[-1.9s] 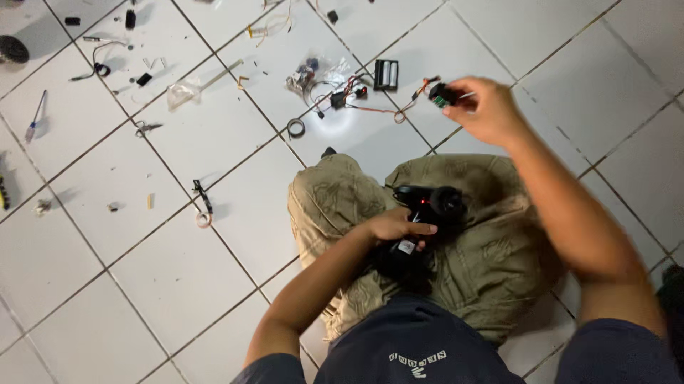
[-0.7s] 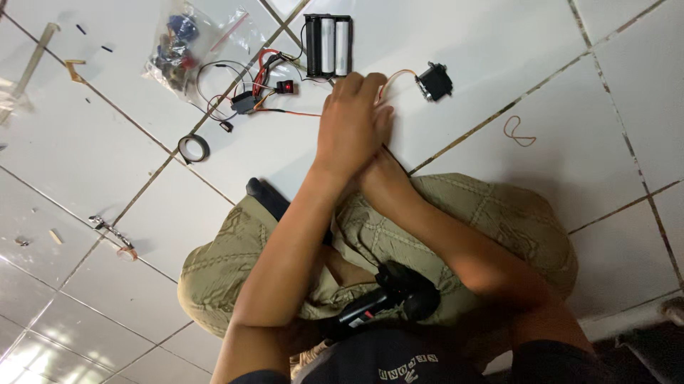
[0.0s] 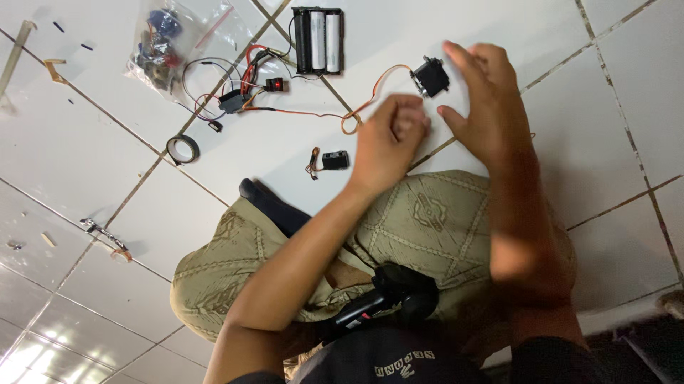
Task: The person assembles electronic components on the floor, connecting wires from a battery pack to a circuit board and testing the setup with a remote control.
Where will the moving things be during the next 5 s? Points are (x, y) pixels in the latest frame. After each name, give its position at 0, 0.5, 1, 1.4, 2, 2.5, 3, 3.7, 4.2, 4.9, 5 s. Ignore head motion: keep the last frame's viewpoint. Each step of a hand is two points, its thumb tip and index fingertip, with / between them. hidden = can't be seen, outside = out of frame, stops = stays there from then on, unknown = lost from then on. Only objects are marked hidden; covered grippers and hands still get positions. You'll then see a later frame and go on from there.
large black servo with green circuit board: (430, 77) (424, 82) (414, 87) (412, 87) (409, 85) stops
left hand: (418, 120)/(416, 101) (409, 121)/(404, 102) (406, 110)/(396, 99) (400, 108)/(395, 99) (401, 107)/(392, 98) (399, 107)/(388, 98) (399, 108)/(385, 99) (394, 107)/(385, 98) stops
right hand: (437, 113)/(440, 57) (427, 105)/(422, 60) (409, 108)/(408, 61) (404, 104)/(412, 59) (403, 106)/(415, 59) (400, 104)/(412, 62) (400, 104)/(412, 58) stops

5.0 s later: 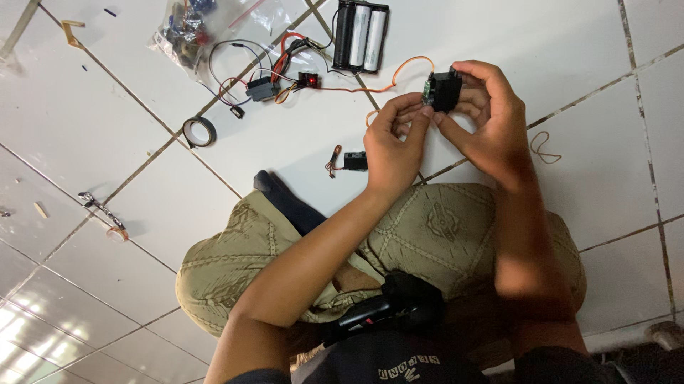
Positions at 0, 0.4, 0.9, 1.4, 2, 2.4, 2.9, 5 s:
black pistol-grip remote control: (399, 304) (399, 304) (399, 304) (407, 308) (409, 303) (391, 284) (409, 287) (390, 303)
left hand: (428, 111)/(422, 99) (428, 111)/(423, 99) (412, 145)/(407, 129) (412, 343)/(410, 303) (396, 331)/(403, 299) (407, 333)/(409, 324) (439, 318)/(436, 309) (325, 323)/(325, 300)
right hand: (437, 114)/(456, 65) (440, 108)/(449, 73) (434, 105)/(438, 82) (433, 103)/(437, 82) (442, 95)/(443, 80) (451, 96)/(448, 83) (457, 98)/(457, 92) unknown

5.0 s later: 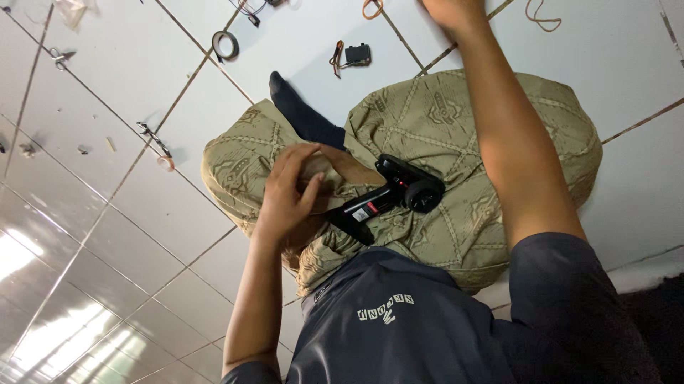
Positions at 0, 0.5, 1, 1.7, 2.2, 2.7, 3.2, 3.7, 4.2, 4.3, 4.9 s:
small black servo with bundled wire: (357, 54) (357, 54) (357, 54) (357, 54) (357, 54) (357, 54) (357, 54) (357, 54) (355, 55) (355, 54) (340, 31)
left hand: (321, 175)/(317, 144) (325, 159)/(325, 134) (281, 48)/(273, 30) outside outside outside outside (290, 25)/(293, 13) (335, 84)/(328, 77) (335, 79)/(329, 75) (307, 20)/(308, 18)

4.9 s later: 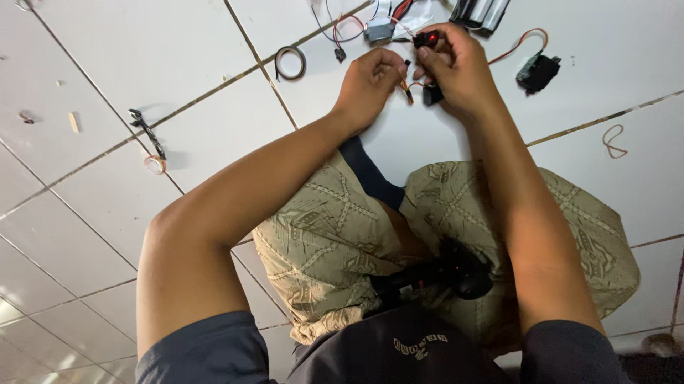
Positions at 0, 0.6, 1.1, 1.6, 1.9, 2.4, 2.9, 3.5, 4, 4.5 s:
small black servo with bundled wire: (432, 95) (428, 91) (428, 88) (427, 86) (426, 86) (426, 85) (423, 87) stops
left hand: (403, 73)/(403, 71) (402, 64)/(403, 55) (408, 56)/(410, 50) (406, 54)/(413, 51) (404, 53)/(411, 49) (403, 51)/(408, 50) (408, 50)/(409, 51) stops

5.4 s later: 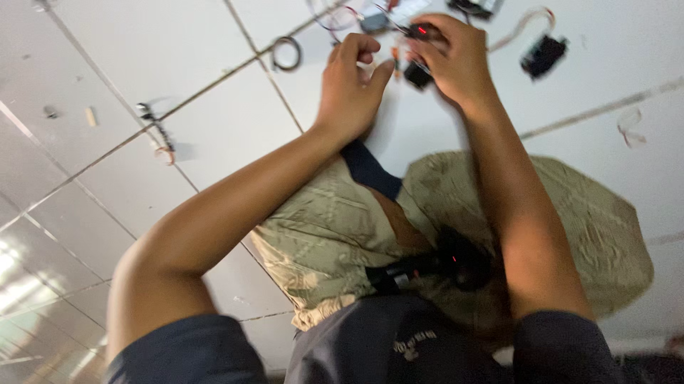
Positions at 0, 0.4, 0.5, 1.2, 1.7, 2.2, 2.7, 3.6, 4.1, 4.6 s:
black pistol-grip remote control: (438, 265) (449, 256) (446, 251) (441, 249) (440, 246) (439, 246) (440, 245) (442, 246) (433, 260) (433, 260)
left hand: (391, 69)/(382, 50) (466, 296)/(500, 274) (466, 295)/(502, 277) (468, 286)/(495, 272) (466, 285)/(490, 270) (460, 300)/(497, 275) (462, 295)/(498, 275) (463, 306)/(497, 277) (462, 236)/(463, 193) (393, 37)/(386, 33)
right hand: (412, 43)/(415, 28) (406, 38)/(412, 41) (406, 38)/(412, 38) (409, 38)/(411, 21) stops

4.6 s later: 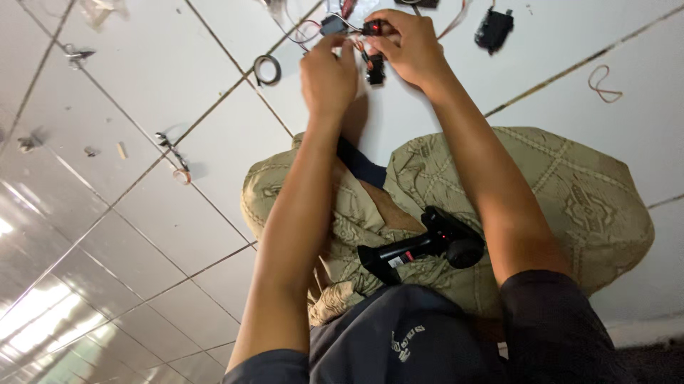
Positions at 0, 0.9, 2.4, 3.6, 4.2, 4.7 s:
small black servo with bundled wire: (375, 70) (373, 72) (368, 82) stops
left hand: (351, 40)/(347, 38) (355, 36)/(352, 43) (339, 69)/(329, 76) (401, 197)/(394, 175) (458, 79)/(456, 77) (468, 60)/(459, 48)
right hand: (372, 39)/(368, 23) (371, 43)/(367, 26) (378, 56)/(384, 15) (507, 199)/(532, 165) (477, 62)/(497, 13) (477, 55)/(486, 6)

